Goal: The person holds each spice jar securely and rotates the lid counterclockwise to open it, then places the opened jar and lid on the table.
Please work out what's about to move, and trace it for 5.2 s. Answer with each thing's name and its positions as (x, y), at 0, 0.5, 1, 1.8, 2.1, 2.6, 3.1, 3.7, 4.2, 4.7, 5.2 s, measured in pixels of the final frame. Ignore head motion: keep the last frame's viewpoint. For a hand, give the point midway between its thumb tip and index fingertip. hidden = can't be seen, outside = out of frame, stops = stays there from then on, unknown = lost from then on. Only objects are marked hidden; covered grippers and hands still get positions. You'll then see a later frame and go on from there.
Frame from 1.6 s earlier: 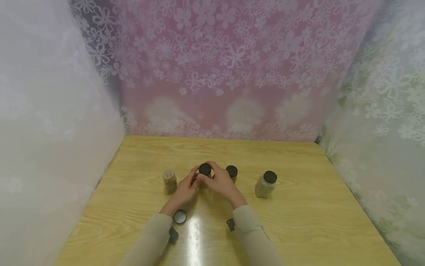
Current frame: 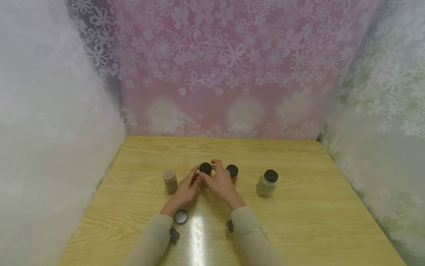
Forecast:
black spice jar lid: (206, 168) (206, 169) (204, 171) (204, 171) (204, 171) (206, 181) (207, 199) (207, 210) (208, 213) stops
right hand: (210, 166) (208, 168) (205, 171) (206, 171) (207, 171) (209, 182) (211, 200) (210, 211) (213, 214) (216, 215) (223, 193)

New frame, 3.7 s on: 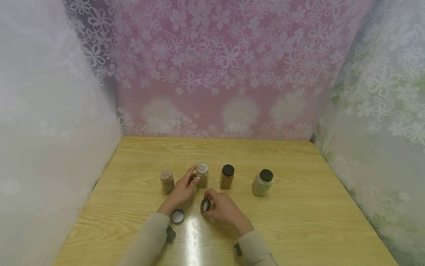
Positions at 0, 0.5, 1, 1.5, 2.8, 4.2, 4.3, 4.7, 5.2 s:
left hand: (203, 171) (202, 171) (203, 171) (202, 168) (228, 173) stops
right hand: (209, 206) (212, 209) (215, 210) (221, 189) (232, 168) (228, 168) (230, 167) (235, 171) (231, 169)

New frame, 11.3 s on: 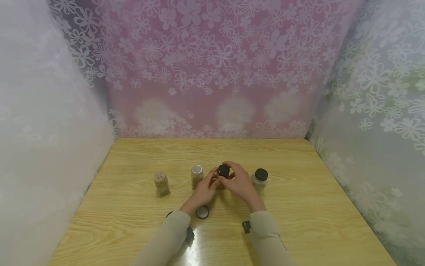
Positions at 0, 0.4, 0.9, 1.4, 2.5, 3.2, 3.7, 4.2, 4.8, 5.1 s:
black spice jar lid: (224, 170) (223, 171) (223, 170) (224, 170) (226, 173) (231, 193) (230, 201) (230, 204) hidden hidden
left hand: (223, 173) (222, 173) (223, 173) (222, 173) (223, 173) (223, 173) (224, 173) (227, 173) (263, 172) (259, 175)
right hand: (225, 170) (222, 169) (229, 171) (223, 170) (228, 172) (235, 193) (235, 202) (240, 199) (268, 169) (265, 171)

